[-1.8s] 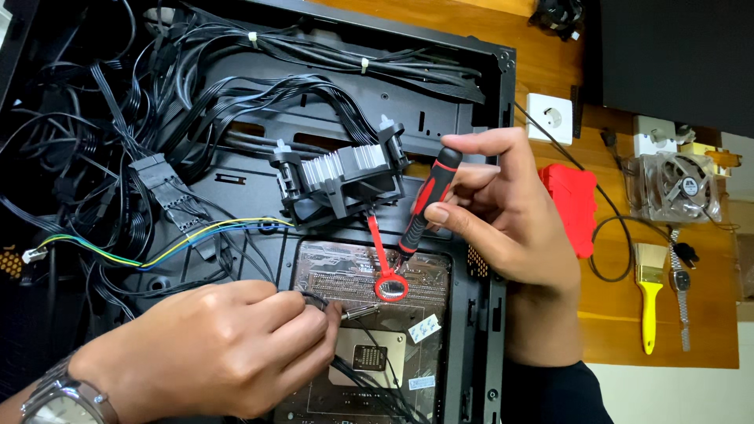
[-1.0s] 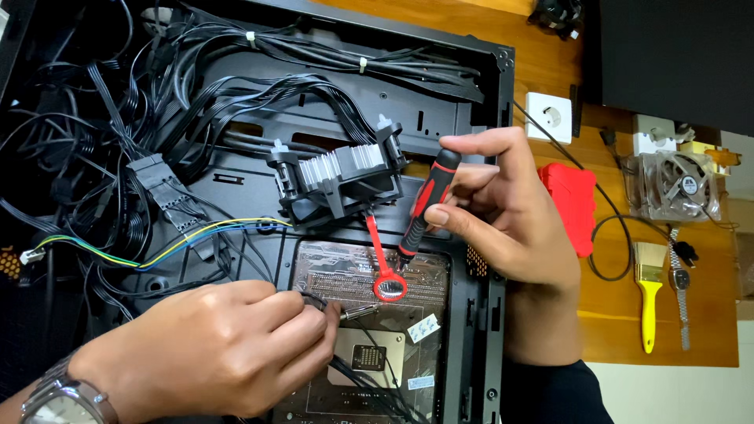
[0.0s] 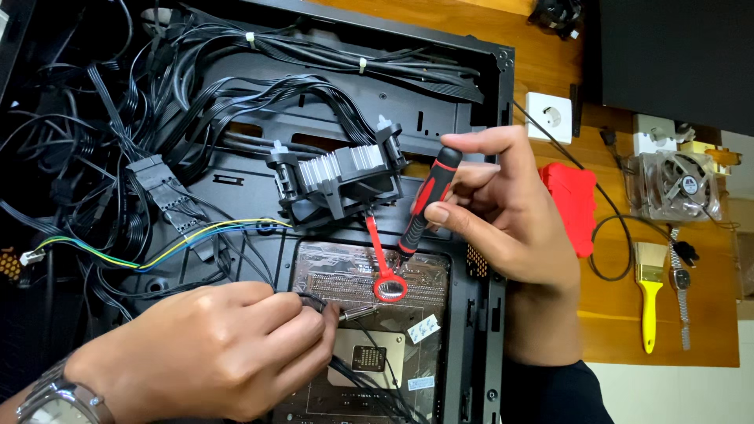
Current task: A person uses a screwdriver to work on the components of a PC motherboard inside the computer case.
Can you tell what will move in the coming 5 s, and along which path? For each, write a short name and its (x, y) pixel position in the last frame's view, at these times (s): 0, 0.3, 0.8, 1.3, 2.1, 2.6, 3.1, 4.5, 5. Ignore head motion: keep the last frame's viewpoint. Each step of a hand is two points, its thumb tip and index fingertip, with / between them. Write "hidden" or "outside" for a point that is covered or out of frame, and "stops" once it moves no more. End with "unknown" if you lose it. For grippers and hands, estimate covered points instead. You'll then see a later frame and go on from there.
thin metal-tipped tool: (339, 316) (339, 316) (327, 305) (327, 292) (335, 286) stops
left hand: (311, 336)/(325, 320) (312, 338)/(321, 325) (310, 328)/(296, 325) (302, 306)/(290, 314) (308, 297)/(311, 297) (310, 300)/(317, 295) stops
right hand: (432, 210)/(451, 149) (433, 209)/(453, 146) (434, 210)/(453, 148) (439, 195)/(464, 134) (435, 204)/(452, 144) stops

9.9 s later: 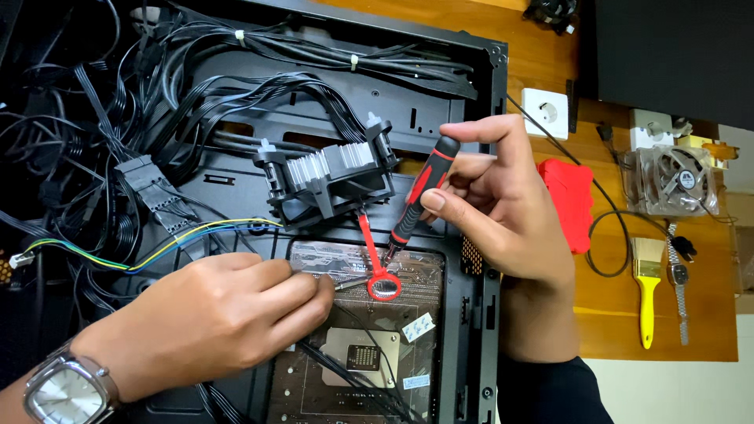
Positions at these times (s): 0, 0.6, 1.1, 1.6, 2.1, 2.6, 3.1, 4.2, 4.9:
red and black screwdriver: (423, 192) (423, 193) (423, 192) (423, 192) (421, 193) (421, 192) (420, 193) (414, 193) (405, 188)
left hand: (301, 301)/(317, 290) (304, 303)/(318, 291) (301, 301)/(314, 293) (301, 297)/(314, 290) (300, 298)/(315, 289) (301, 298)/(315, 293) (298, 295)/(310, 297) (301, 297)/(309, 296) (295, 293)/(301, 301)
right hand: (428, 196)/(448, 142) (427, 199)/(447, 143) (428, 198)/(448, 142) (428, 197)/(447, 143) (427, 198)/(447, 142) (427, 197)/(444, 139) (430, 194)/(445, 138) (421, 197)/(432, 132) (401, 207)/(427, 129)

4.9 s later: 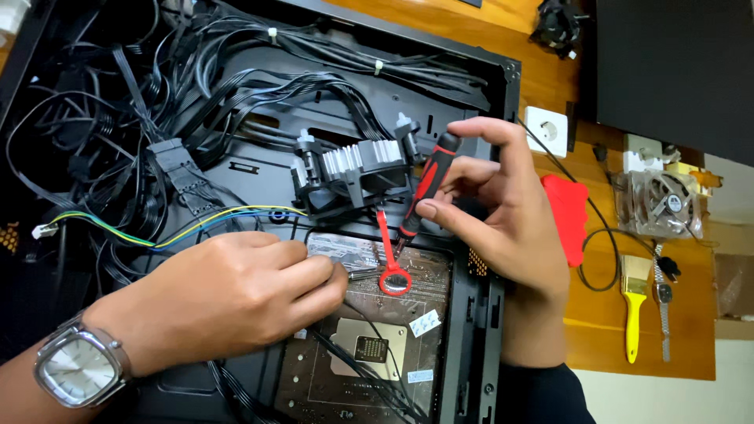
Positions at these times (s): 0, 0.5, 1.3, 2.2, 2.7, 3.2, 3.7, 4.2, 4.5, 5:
left hand: (315, 282)/(319, 290) (318, 280)/(321, 291) (319, 277)/(324, 288) (314, 277)/(331, 276) (319, 281)/(332, 277) (314, 275)/(335, 274) (313, 276)/(333, 275) (312, 275)/(332, 276) (314, 276)/(332, 276) (318, 280)/(320, 285)

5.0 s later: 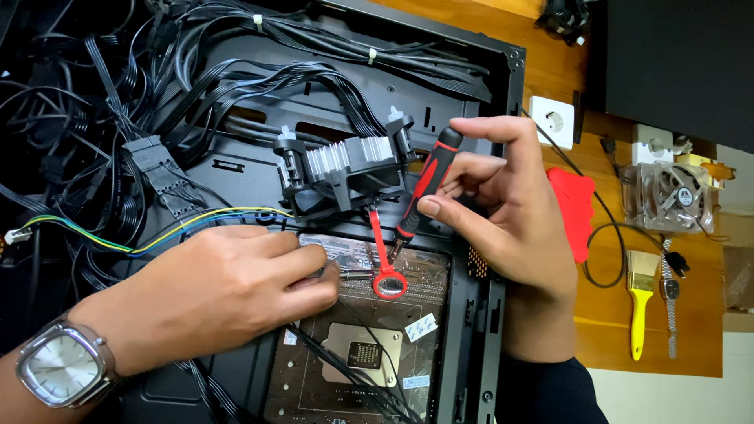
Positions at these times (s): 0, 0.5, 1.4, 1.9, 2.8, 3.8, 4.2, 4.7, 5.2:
thin metal-tipped tool: (343, 273) (341, 272) (340, 273) (339, 273) (340, 273) (346, 273) (350, 270) (356, 269) (358, 268)
left hand: (307, 283)/(310, 289) (303, 282)/(301, 294) (305, 286)/(304, 294) (307, 289)/(302, 295) (306, 284)/(299, 294) (310, 282)/(321, 275) (320, 278)/(331, 272) (341, 281)/(327, 283) (344, 277)/(333, 277)

